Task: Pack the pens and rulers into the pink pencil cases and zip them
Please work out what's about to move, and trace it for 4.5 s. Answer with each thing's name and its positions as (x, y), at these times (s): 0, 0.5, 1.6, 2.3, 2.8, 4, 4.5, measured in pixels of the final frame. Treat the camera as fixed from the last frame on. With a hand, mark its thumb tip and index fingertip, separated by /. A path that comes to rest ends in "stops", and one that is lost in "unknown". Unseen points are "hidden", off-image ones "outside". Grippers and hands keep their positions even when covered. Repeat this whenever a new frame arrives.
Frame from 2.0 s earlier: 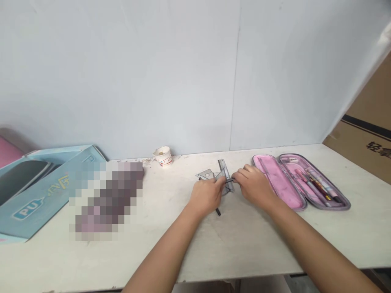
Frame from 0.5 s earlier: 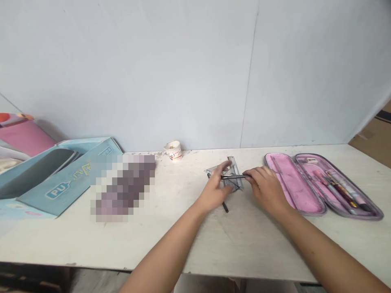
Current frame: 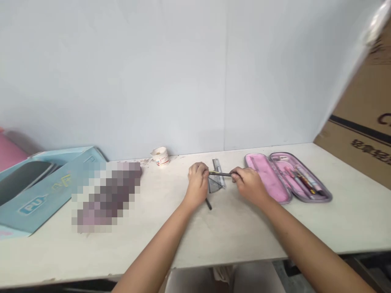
black pen with gold trim: (221, 174) (301, 170) (300, 183) hidden hidden hidden hidden
black pen: (206, 200) (206, 200) (210, 181) (312, 173) hidden hidden hidden
long gray set square: (213, 186) (213, 186) (213, 186) (213, 186) (213, 186) (180, 198) (244, 162)
left hand: (207, 171)/(211, 173) (294, 188)/(291, 180) (212, 190)/(215, 185) (313, 185)/(303, 175) (267, 175)/(264, 168) (179, 201)/(178, 193) (245, 173)/(242, 159)
right hand: (235, 175)/(231, 178) (312, 176)/(309, 172) (217, 188)/(220, 182) (320, 181)/(322, 181) (284, 177)/(284, 175) (178, 188)/(182, 185) (251, 171)/(247, 156)

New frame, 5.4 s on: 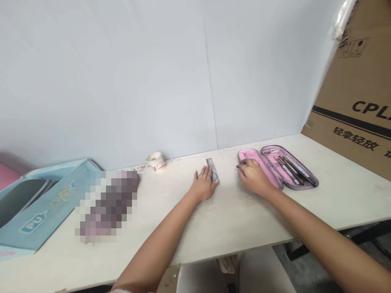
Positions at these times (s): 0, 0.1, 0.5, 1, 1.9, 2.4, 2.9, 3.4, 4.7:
gray protractor: (209, 177) (209, 177) (209, 177) (213, 177) (253, 169) hidden hidden hidden hidden
short gray straight ruler: (213, 170) (213, 170) (213, 170) (213, 170) (213, 170) (212, 174) (216, 166) (256, 161) (254, 184)
left hand: (218, 181)/(213, 169) (207, 185)/(203, 172) (202, 196)/(201, 182) (216, 198)/(213, 182) (257, 178)/(254, 169) (202, 160)/(210, 164) (213, 159)/(222, 160) (265, 158)/(268, 162) (178, 196)/(178, 191)
right hand: (241, 171)/(237, 169) (229, 173)/(227, 171) (209, 169)/(210, 171) (218, 174)/(214, 167) (258, 165)/(253, 164) (215, 154)/(210, 161) (224, 171)/(220, 163) (266, 174)/(262, 173) (185, 189)/(184, 184)

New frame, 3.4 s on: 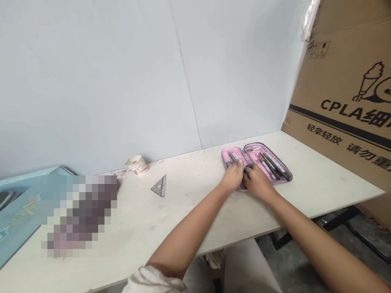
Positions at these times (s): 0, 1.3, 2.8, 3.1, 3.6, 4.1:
pink zip pencil case: (257, 165) (257, 165) (232, 181) (231, 176) (215, 168) (186, 177)
small gray triangle set square: (160, 187) (160, 193) (229, 199) hidden hidden hidden
short gray straight ruler: (235, 162) (230, 185) (230, 185) hidden hidden hidden
left hand: (242, 159)/(247, 162) (159, 201)/(160, 196) (221, 211)/(226, 202) (241, 199)/(240, 175) (227, 172)/(216, 161) (187, 171)/(179, 166)
right hand: (245, 174)/(243, 173) (167, 194)/(166, 189) (255, 165)/(257, 166) (243, 155)/(242, 163) (241, 166)/(236, 160) (207, 184)/(207, 191)

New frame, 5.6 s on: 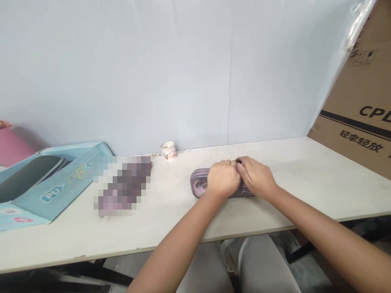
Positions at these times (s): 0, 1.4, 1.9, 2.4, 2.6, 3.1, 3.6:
pink zip pencil case: (225, 181) (277, 168) (264, 161) (180, 187) (166, 189) (160, 186) (159, 182)
pink zip pencil case: (125, 186) (125, 186) (125, 186) (125, 186) (125, 186) (131, 188) (116, 186)
left hand: (238, 168)/(235, 170) (282, 119)/(285, 128) (256, 175)/(242, 165) (175, 196)/(170, 187) (160, 202)/(157, 192) (125, 180)/(119, 181) (111, 175)/(120, 177)
right hand: (238, 165)/(237, 163) (294, 159)/(302, 132) (270, 181)/(277, 165) (184, 190)/(193, 186) (169, 195)/(180, 185) (140, 190)/(145, 184) (137, 163)/(138, 167)

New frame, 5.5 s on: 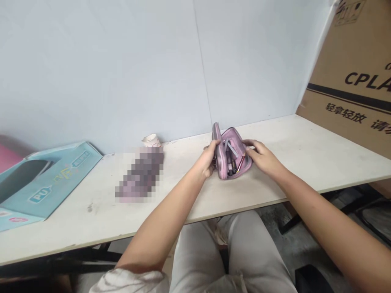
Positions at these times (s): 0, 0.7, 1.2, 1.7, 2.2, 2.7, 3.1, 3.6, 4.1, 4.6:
pink zip pencil case: (231, 153) (227, 156) (224, 126) (194, 147) (198, 146) (239, 114) (238, 125) (241, 122) (306, 190) (261, 157)
black pen: hidden hidden hidden hidden (177, 173) (182, 159) stops
bunch of black and red pens: (232, 162) (238, 160) (226, 130) (207, 149) (191, 165) (190, 155) stops
right hand: (246, 150)/(241, 143) (251, 161)/(249, 145) (237, 124)/(226, 108) (190, 154)/(183, 141) (208, 146)/(199, 136) (270, 115)/(262, 98) (267, 120)/(249, 127) (260, 152)/(259, 160) (320, 149)/(321, 157) (262, 142)/(262, 139)

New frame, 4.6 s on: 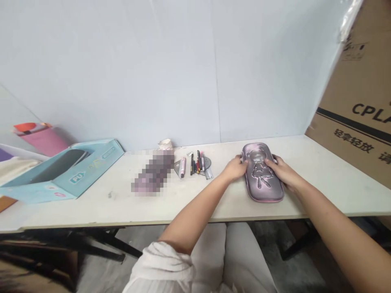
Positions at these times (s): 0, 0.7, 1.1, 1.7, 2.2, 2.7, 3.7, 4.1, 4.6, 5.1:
pink zip pencil case: (261, 172) (219, 156) (220, 152) stops
thick pale pink highlighter: (183, 167) (183, 155) (181, 155) (188, 168) (186, 165) (185, 163) (185, 163) (185, 163) (185, 163) hidden
slim white and pink pen: (202, 160) (202, 160) (202, 160) (200, 157) (207, 157) (207, 162) (212, 161) stops
left hand: (250, 159)/(245, 157) (186, 157)/(185, 157) (175, 142)/(183, 146) (187, 156)/(190, 154) (197, 160)/(202, 154) (196, 165)/(198, 169) (199, 164)/(200, 168) (198, 164)/(200, 167) (198, 165)/(200, 166) (193, 163)/(195, 162)
right hand: (263, 158)/(266, 155) (213, 144)/(215, 142) (189, 168)/(195, 172) (196, 162)/(198, 158) (207, 158)/(206, 156) (210, 160)/(209, 161) (214, 159)/(215, 160) (214, 158)/(214, 158) stops

